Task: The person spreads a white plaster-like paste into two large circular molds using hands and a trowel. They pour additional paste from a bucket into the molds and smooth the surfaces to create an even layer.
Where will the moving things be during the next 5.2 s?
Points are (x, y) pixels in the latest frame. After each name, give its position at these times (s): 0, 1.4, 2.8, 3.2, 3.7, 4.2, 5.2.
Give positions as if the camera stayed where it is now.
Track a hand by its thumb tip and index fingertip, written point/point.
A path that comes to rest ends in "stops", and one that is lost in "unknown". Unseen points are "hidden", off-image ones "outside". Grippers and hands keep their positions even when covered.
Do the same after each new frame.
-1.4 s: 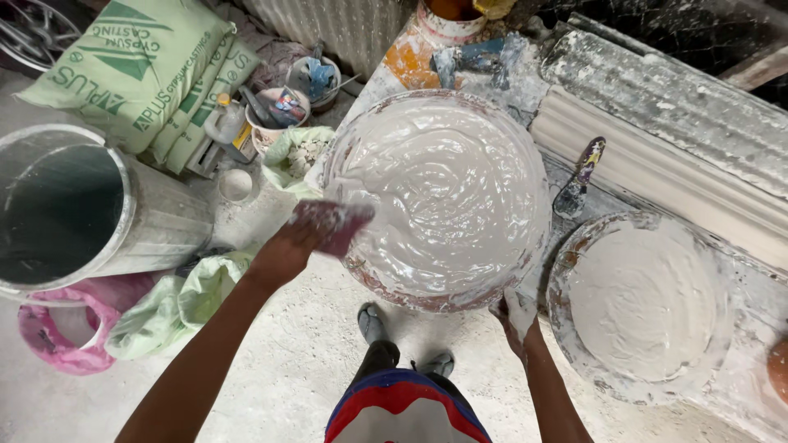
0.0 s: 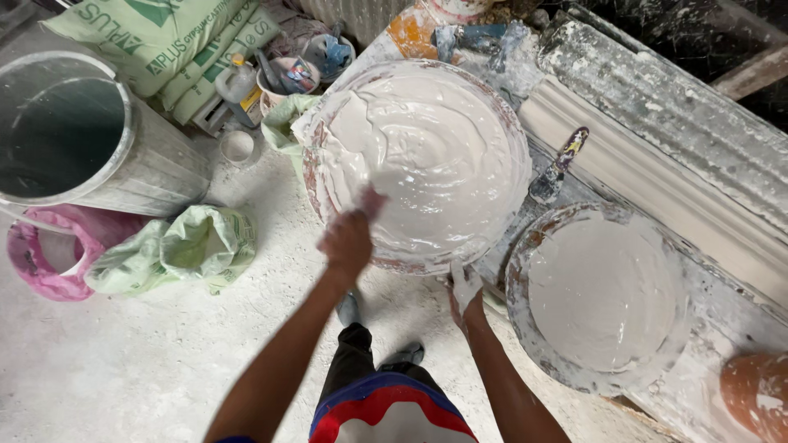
maroon flat plastic scraper: (372, 197) (385, 105) (496, 139) (471, 227) (477, 226) (414, 239) (396, 102)
large round plaster-filled mold: (416, 167) (414, 158) (411, 131) (410, 137) (412, 163) (411, 163) (408, 172)
left hand: (361, 228)/(351, 218) (386, 130)/(381, 126) (490, 146)/(513, 139) (455, 233)/(473, 231) (463, 230)/(486, 229) (389, 242)/(411, 244) (379, 121)/(391, 111)
right hand: (460, 262)/(452, 261) (495, 255)/(483, 252) (512, 229)/(513, 225) (498, 254)/(510, 252) (475, 287)/(465, 277) (424, 301)/(421, 276) (447, 271)/(459, 274)

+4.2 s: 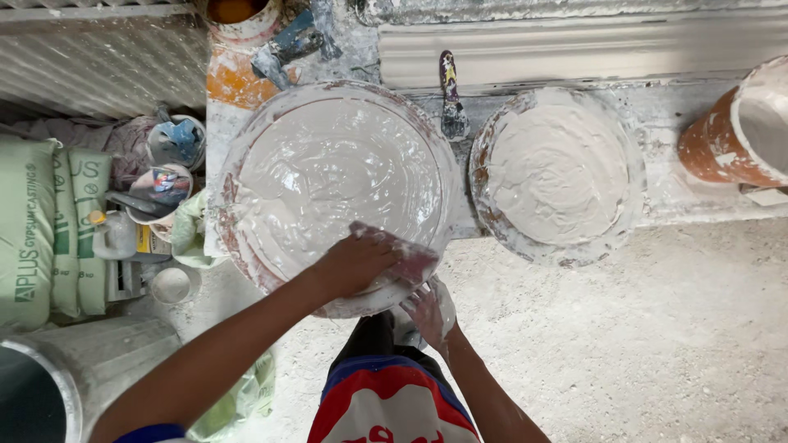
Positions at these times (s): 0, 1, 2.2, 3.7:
maroon flat plastic scraper: (396, 256) (280, 158) (175, 128) (225, 122)
large round plaster-filled mold: (339, 197) (340, 204) (342, 202) (359, 210)
left hand: (379, 276)/(398, 261) (280, 186)/(281, 168) (173, 153)/(165, 127) (258, 277)/(255, 265)
right hand: (440, 290)/(420, 271) (442, 256)/(451, 248) (370, 135)/(373, 102) (354, 124)/(358, 89)

